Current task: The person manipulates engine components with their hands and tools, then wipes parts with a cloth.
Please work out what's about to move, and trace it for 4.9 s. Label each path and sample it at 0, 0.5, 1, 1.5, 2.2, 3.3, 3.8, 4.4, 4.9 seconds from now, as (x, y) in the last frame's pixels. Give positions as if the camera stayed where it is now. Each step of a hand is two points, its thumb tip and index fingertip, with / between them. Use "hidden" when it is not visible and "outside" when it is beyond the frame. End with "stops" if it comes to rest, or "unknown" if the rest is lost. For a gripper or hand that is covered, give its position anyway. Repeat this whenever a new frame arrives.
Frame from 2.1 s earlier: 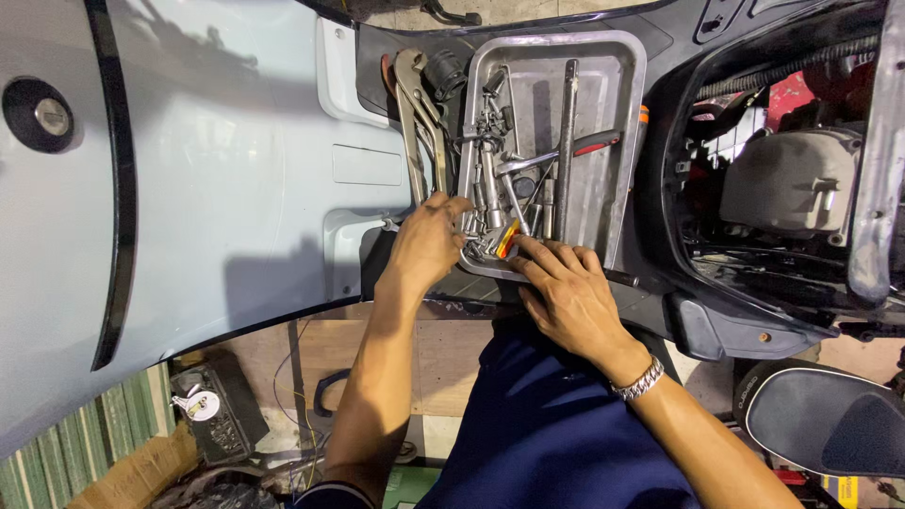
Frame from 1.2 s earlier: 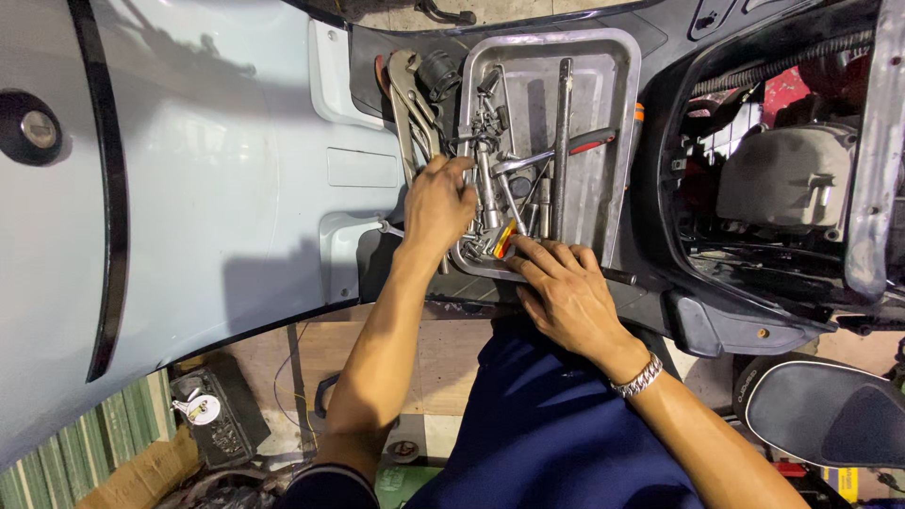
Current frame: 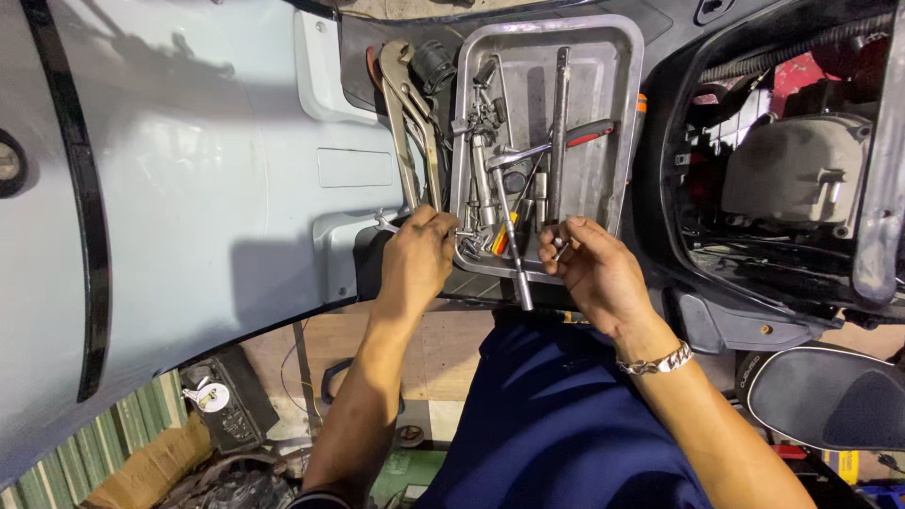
bunch of small silver bolts: (560, 246) (551, 246) (564, 247) (566, 241) (563, 246) (568, 238) (569, 242) (573, 239) (581, 246)
left hand: (447, 239)/(455, 225) (486, 245)/(485, 241) (491, 257)/(483, 236) (497, 261)/(492, 244) (492, 200)/(464, 185) (482, 151)/(469, 113) (468, 143)/(467, 124) (497, 122)/(488, 100) (548, 242)/(556, 209)
right hand: (575, 220)/(560, 232) (574, 218)/(538, 225) (583, 216)/(566, 234) (585, 212)/(568, 226) (579, 219)/(565, 232) (591, 216)/(567, 224) (598, 215)/(558, 222) (628, 208)/(563, 210) (641, 215)/(565, 210)

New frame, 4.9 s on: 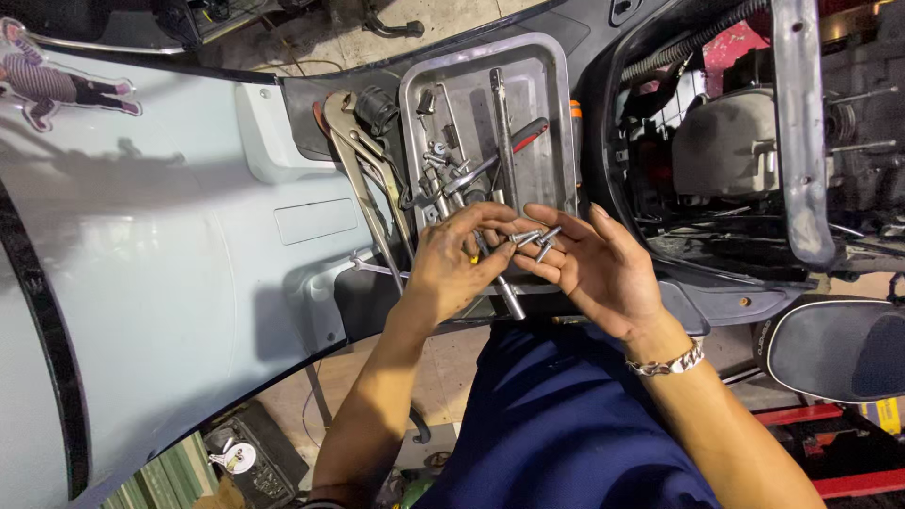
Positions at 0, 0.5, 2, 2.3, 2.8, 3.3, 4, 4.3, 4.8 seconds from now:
bunch of small silver bolts: (546, 242) (608, 233) hidden (677, 219) (682, 213) (674, 225) (660, 244) hidden hidden
single silver bolt: (522, 238) (577, 208) hidden hidden hidden hidden hidden hidden hidden
left hand: (514, 244)/(515, 211) (560, 226)/(566, 204) (781, 114)/(762, 110) (781, 105)/(766, 97) (768, 112)/(747, 106) (768, 109)/(741, 95) (654, 244)/(672, 224) (653, 277)/(683, 260) (696, 220)/(702, 207)
right hand: (596, 203)/(526, 210) (662, 208)/(592, 203) (678, 202)/(662, 187) (691, 201)/(669, 184) (722, 193)/(669, 179) (730, 194)/(664, 174) (734, 208)/(681, 194) (730, 219)/(672, 210) (707, 268)/(703, 310)

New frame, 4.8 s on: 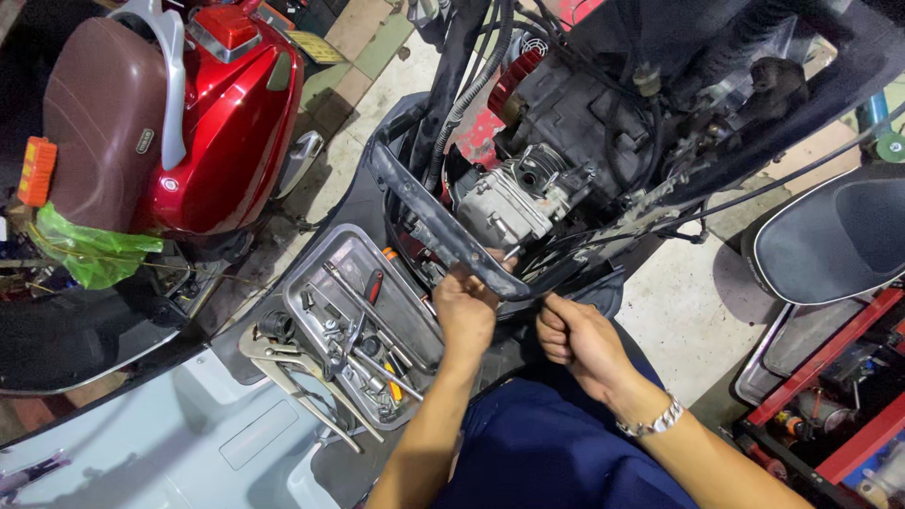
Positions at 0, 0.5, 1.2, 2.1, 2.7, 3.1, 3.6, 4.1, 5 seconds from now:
single silver bolt: (512, 254) (529, 242) (538, 239) (532, 239) hidden hidden hidden hidden hidden
left hand: (506, 270)/(506, 257) (526, 247)/(520, 239) (527, 247)/(524, 239) (524, 257)/(523, 236) (528, 258)/(534, 229) (525, 254)/(520, 224) (523, 258)/(527, 230) (513, 361)/(507, 350) (497, 263)/(490, 257)
right hand: (544, 293)/(561, 325) (554, 286)/(530, 269) (555, 274)/(537, 239) (558, 273)/(535, 245) (561, 271)/(536, 246) (565, 271)/(536, 251) (567, 274)/(531, 261) (524, 298)/(490, 325) (514, 328)/(508, 363)

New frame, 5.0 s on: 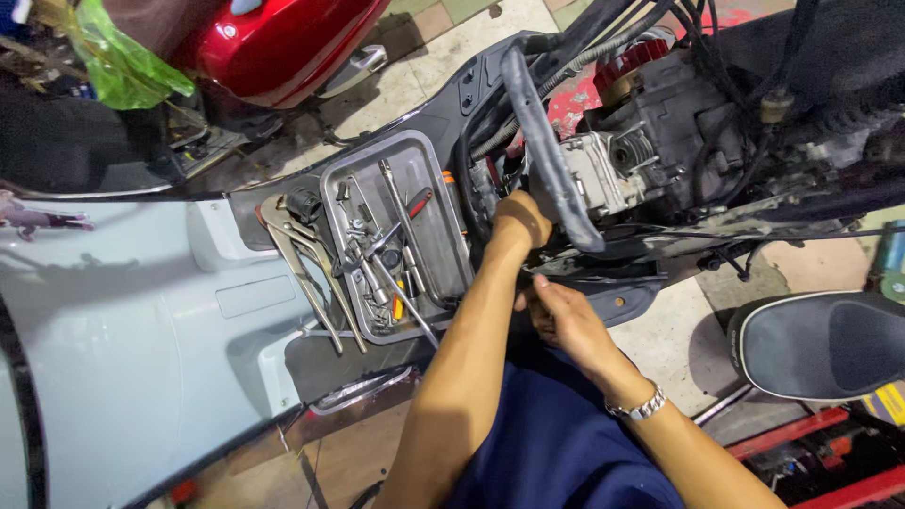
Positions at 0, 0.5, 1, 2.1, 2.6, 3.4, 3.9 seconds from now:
left hand: (533, 224)/(528, 217) (506, 230)/(503, 219) (523, 237)/(526, 226) (517, 255)/(519, 248) (520, 251)/(525, 247) (528, 253)/(530, 246) (543, 242)/(541, 226)
right hand: (544, 277)/(523, 308) (563, 283)/(556, 315) (563, 289)/(563, 317) (563, 294)/(568, 320) (566, 296)/(570, 322) (585, 274)/(568, 297) (582, 260)/(550, 260)

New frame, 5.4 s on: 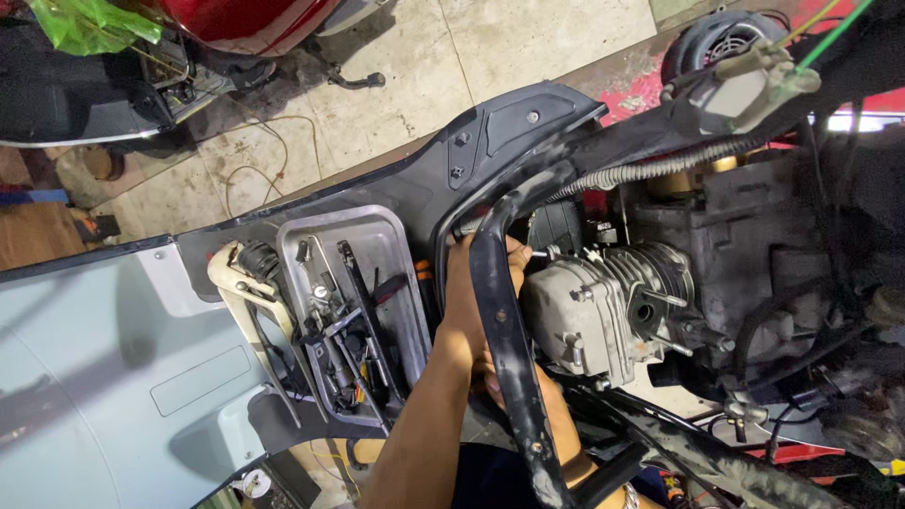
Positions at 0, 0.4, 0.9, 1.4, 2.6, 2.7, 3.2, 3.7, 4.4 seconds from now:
left hand: (526, 251)/(520, 255) (528, 251)/(511, 248) (531, 264)/(522, 266) (535, 274)/(531, 280) (506, 250)/(519, 252) (511, 248)/(523, 250) (528, 250)/(531, 258) (539, 259)/(536, 263) (530, 257)/(521, 250)
right hand: (500, 379)/(494, 342) (498, 382)/(490, 348) (501, 384)/(489, 360) (518, 458)/(515, 413) (544, 470)/(535, 417) (543, 466)/(532, 418) (531, 465)/(524, 411) (523, 459)/(517, 409) (526, 463)/(517, 417)

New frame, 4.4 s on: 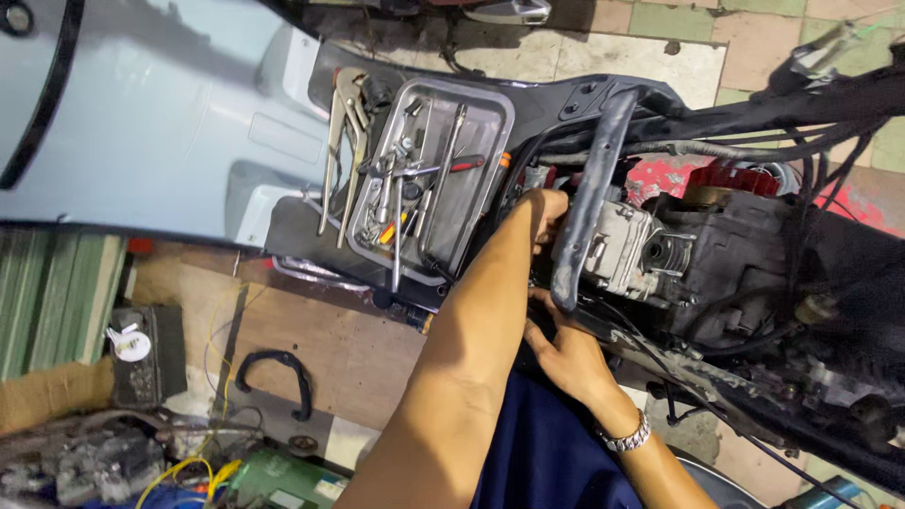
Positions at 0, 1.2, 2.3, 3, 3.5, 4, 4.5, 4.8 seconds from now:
black socket tool: hidden (428, 268) hidden hidden hidden hidden hidden (605, 183)
left hand: (572, 220)/(565, 217) (386, 283)/(372, 252) (566, 175)/(593, 192) (609, 194)/(599, 183) (619, 212)/(616, 184) (623, 202)/(605, 190) (617, 208)/(607, 189) (602, 204)/(586, 200)
right hand: (522, 324)/(529, 294) (444, 276)/(453, 275) (672, 223)/(651, 199) (626, 221)/(632, 205) (625, 229)/(614, 207) (623, 221)/(626, 205) (614, 234)/(616, 200) (618, 230)/(623, 203)

